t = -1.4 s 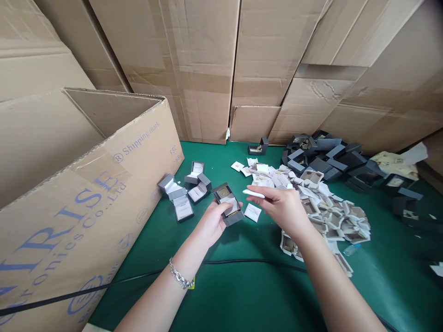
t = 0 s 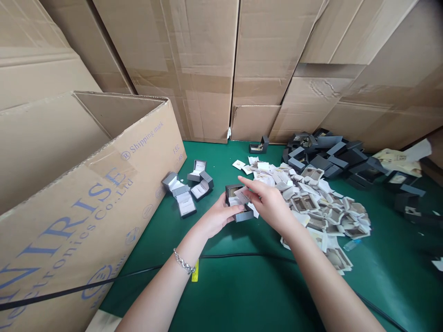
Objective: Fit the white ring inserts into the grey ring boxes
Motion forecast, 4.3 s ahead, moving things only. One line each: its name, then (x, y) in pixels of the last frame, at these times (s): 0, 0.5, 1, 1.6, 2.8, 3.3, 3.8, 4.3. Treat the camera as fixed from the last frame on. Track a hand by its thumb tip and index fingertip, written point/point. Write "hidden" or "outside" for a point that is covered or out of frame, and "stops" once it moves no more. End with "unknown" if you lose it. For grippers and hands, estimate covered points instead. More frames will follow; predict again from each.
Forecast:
grey ring box: (237, 203) (237, 206) (236, 206) (238, 204) (236, 210) (229, 201) stops
flat white lid insert: (242, 196) (236, 200) (236, 199) (238, 196) hidden (227, 192) stops
left hand: (244, 205)/(239, 190) (246, 210)/(241, 193) (246, 211)/(240, 193) (246, 214)/(242, 192) (244, 215)/(242, 200) (235, 205)/(231, 191) (233, 202)/(229, 189) (234, 201)/(225, 187)
right hand: (250, 191)/(237, 179) (246, 196)/(232, 195) (244, 197)/(232, 195) (242, 193)/(238, 185) (241, 199)/(233, 198) (285, 183)/(290, 176) (303, 200)/(322, 203) (313, 202)/(308, 198)

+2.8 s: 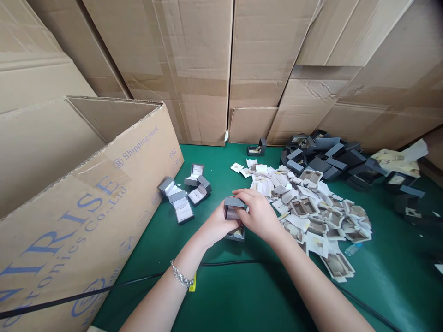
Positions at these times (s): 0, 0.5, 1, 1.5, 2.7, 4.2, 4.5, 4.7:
grey ring box: (235, 216) (228, 206) (227, 205) (228, 207) (220, 201) stops
white ring cushion insert: hidden hidden hidden (309, 199) (242, 209) (230, 206) (231, 206) (234, 205)
left hand: (243, 221)/(241, 205) (234, 211)/(229, 195) (232, 207)/(227, 193) (233, 207)/(223, 191) (226, 196)/(239, 207) (223, 196)/(233, 201) stops
right hand: (239, 205)/(232, 204) (284, 187)/(289, 179) (303, 203)/(322, 207) (312, 206)/(307, 201) (253, 204)/(246, 200) (235, 214)/(228, 199) (234, 215)/(226, 197) (235, 213)/(230, 196)

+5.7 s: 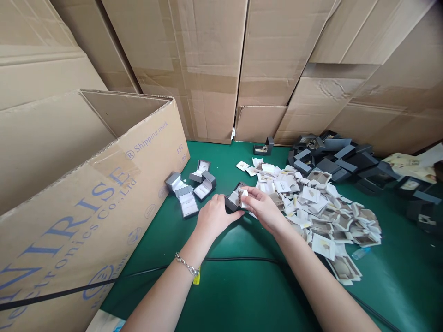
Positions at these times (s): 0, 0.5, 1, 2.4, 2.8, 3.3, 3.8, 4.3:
grey ring box: (235, 200) (236, 198) (237, 196) (247, 191) (248, 189) (247, 189) (243, 188) (242, 189)
white ring cushion insert: (243, 196) (248, 189) (240, 194) (244, 197) (241, 195) (239, 195) (234, 195) (232, 196)
left hand: (243, 212)/(227, 202) (240, 208)/(232, 192) (236, 206)/(226, 178) (240, 207)/(233, 184) (237, 207)/(230, 183) (235, 207)/(232, 183) (237, 204)/(227, 179) (234, 203)/(228, 181)
right hand: (241, 196)/(240, 191) (245, 193)/(247, 184) (241, 200)/(241, 186) (242, 205)/(245, 189) (241, 204)/(238, 186) (240, 204)/(235, 185) (239, 206)/(230, 188) (237, 208)/(228, 190)

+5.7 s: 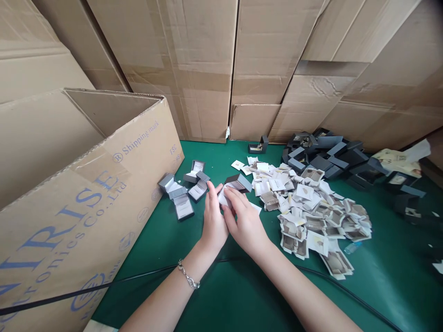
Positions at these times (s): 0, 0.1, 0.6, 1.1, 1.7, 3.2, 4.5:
grey ring box: (235, 188) (233, 186) (228, 188) (231, 194) (225, 193) (223, 198) (231, 197)
left hand: (224, 201)/(209, 180) (223, 199)/(210, 179) (232, 198)/(212, 178) (233, 202)/(221, 181) (228, 192)/(233, 193) (226, 193)/(232, 204) (230, 197)/(244, 198)
right hand: (228, 206)/(221, 191) (226, 208)/(218, 191) (239, 196)/(236, 192) (240, 194)/(240, 188) (232, 207)/(233, 181) (234, 214)/(223, 190) (241, 215)/(234, 181)

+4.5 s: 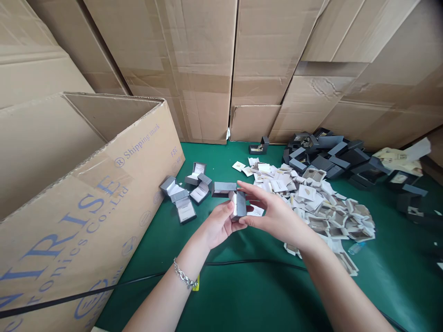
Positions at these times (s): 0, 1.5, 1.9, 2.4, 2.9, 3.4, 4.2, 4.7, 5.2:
grey ring box: (234, 200) (230, 202) (233, 210) (208, 202) (205, 200) stops
white ring cushion insert: hidden (232, 211) (231, 216) (205, 208) (203, 205) stops
grey ring box: hidden hidden hidden hidden (364, 177) (361, 179) (333, 159) (230, 197) (235, 203)
left hand: (233, 200)/(246, 201) (232, 196)/(232, 199) (229, 204)/(223, 202) (234, 205)/(238, 205) (229, 200)/(220, 189) (229, 202)/(221, 189) (238, 202)/(241, 196) (229, 203)/(228, 201) (232, 208)/(235, 203)
right hand: (245, 218)/(237, 183) (235, 216)/(240, 180) (236, 198)/(236, 200) (273, 178)/(267, 173) (383, 193)/(377, 189) (351, 185)/(364, 182) (317, 174)/(327, 174) (249, 196)/(242, 195) (270, 188)/(267, 189)

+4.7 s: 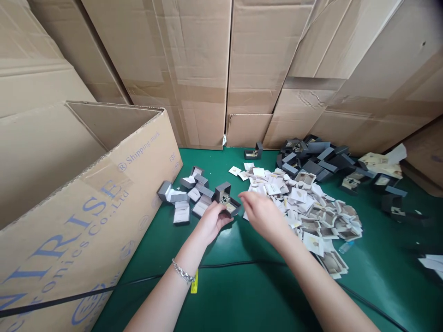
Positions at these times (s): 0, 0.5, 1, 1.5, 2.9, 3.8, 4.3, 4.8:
grey ring box: (227, 200) (232, 206) (233, 205) (229, 202) (235, 202) (235, 206) (235, 208) (225, 205)
flat white lid insert: hidden hidden (265, 182) (243, 194) (236, 203) (234, 206) (233, 206) hidden
left hand: (226, 205)/(225, 204) (229, 211)/(232, 206) (230, 210)/(234, 203) (228, 204)/(226, 192) (244, 216)/(235, 196) (241, 214)/(236, 198) (238, 215)/(237, 200) (225, 198)/(226, 197)
right hand: (245, 198)/(239, 198) (264, 191)/(262, 192) (264, 182)/(261, 181) (251, 191)/(248, 182) (246, 203)/(238, 206) (243, 199)/(240, 206) (241, 202)/(242, 210) (229, 214)/(231, 206)

